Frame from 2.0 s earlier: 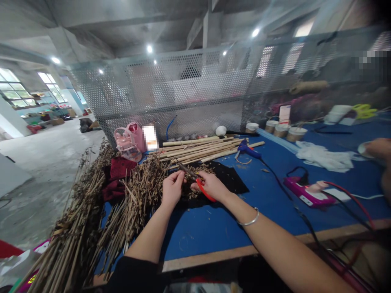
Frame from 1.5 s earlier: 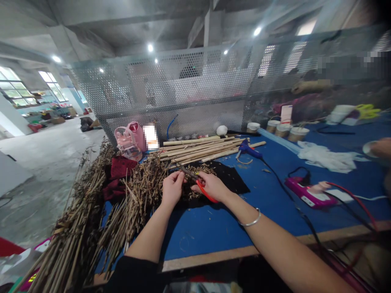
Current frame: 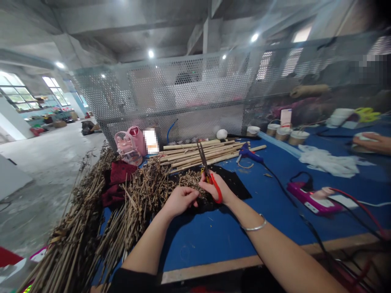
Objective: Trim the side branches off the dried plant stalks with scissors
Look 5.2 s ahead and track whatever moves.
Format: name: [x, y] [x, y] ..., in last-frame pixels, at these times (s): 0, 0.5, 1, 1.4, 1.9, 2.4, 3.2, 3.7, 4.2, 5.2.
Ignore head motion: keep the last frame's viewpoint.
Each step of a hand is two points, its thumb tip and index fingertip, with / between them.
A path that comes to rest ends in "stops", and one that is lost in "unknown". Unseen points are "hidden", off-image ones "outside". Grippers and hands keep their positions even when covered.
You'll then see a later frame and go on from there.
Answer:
scissors with red and yellow handles: [207, 173] [202, 181] [201, 184] [202, 183] [202, 185] [203, 185] [203, 189] [204, 176] [206, 175] [201, 186]
small dried plant sprig: [199, 192] [183, 180] [186, 181] [184, 180] [186, 182] [184, 181] [187, 186] [196, 188] [196, 187] [184, 181]
left hand: [199, 193]/[201, 201] [182, 176]/[185, 179] [186, 180]/[189, 184] [183, 178]/[187, 183] [185, 181]/[189, 185] [183, 179]/[186, 184] [186, 183]/[189, 191] [197, 191]/[201, 192] [196, 190]/[199, 188] [184, 178]/[185, 179]
right hand: [200, 183]/[203, 181] [195, 190]/[200, 184] [196, 193]/[203, 189] [198, 192]/[204, 189] [198, 194]/[205, 192] [200, 194]/[205, 190] [199, 197]/[208, 197] [195, 184]/[201, 184] [197, 183]/[203, 181] [194, 196]/[202, 193]

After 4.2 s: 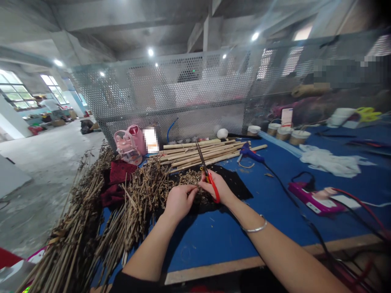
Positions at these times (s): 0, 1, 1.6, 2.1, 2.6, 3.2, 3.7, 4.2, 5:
scissors with red and yellow handles: [207, 174] [202, 186] [201, 185] [201, 186] [203, 186] [202, 187] stops
small dried plant sprig: [197, 187] [185, 181] [184, 181] [187, 182] [189, 185] stops
left hand: [197, 189]/[200, 188] [185, 177]/[186, 179] [183, 177]/[184, 178] [187, 179]/[188, 181] [189, 182]/[190, 189] stops
right hand: [198, 183]/[204, 180] [195, 195]/[203, 193] [196, 194]/[205, 192] [195, 195]/[203, 192] [198, 193]/[206, 192] [198, 196]/[205, 191] [198, 195]/[206, 193] [197, 196]/[205, 191] [193, 197]/[202, 192]

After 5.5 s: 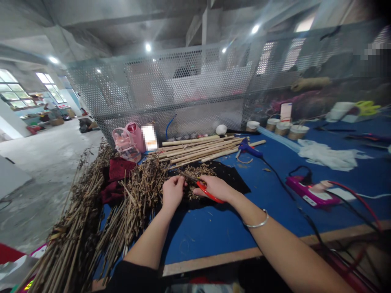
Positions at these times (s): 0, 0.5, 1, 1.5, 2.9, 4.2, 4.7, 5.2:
scissors with red and yellow handles: [198, 183] [198, 184] [207, 170] [205, 171] [204, 172] [215, 164] [214, 166] [222, 161]
left hand: [183, 177]/[187, 183] [184, 178]/[187, 184] [158, 180]/[161, 176] [167, 178]/[167, 182] [176, 175]/[178, 173] [190, 174]/[182, 165] [190, 176]/[191, 176] [187, 177]/[185, 171]
right hand: [193, 191]/[202, 187] [194, 192]/[203, 191] [202, 175]/[210, 177] [199, 178]/[208, 180] [197, 178]/[206, 179] [203, 171]/[209, 171] [201, 174]/[205, 174] [208, 169]/[215, 167]

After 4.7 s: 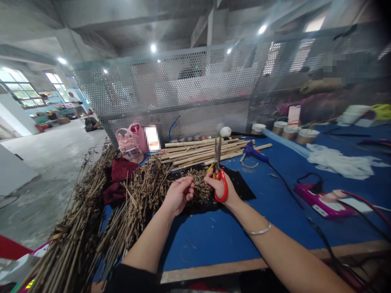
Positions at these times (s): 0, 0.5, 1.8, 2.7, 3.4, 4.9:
scissors with red and yellow handles: [218, 171] [226, 166] [229, 166] [205, 179] [201, 183] [199, 184]
left hand: [192, 180]/[193, 180] [189, 181]/[188, 175] [176, 186]/[175, 178] [191, 178]/[191, 175] [199, 183]/[198, 184] [194, 182]/[196, 184]
right hand: [203, 179]/[208, 178] [212, 173]/[219, 171] [214, 170]/[221, 170] [198, 190]/[202, 182] [194, 196]/[198, 187] [195, 195]/[201, 186]

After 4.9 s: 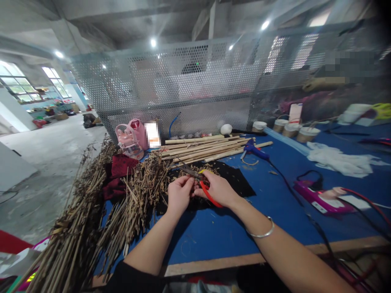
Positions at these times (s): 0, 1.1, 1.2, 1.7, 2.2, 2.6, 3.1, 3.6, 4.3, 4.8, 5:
left hand: [195, 178]/[197, 180] [192, 177]/[196, 178] [192, 178]/[196, 179] [190, 177]/[193, 177] [194, 178]/[195, 177] [193, 177]/[194, 176] [192, 177]/[193, 177] [191, 176]/[190, 175] [194, 178]/[194, 177] stops

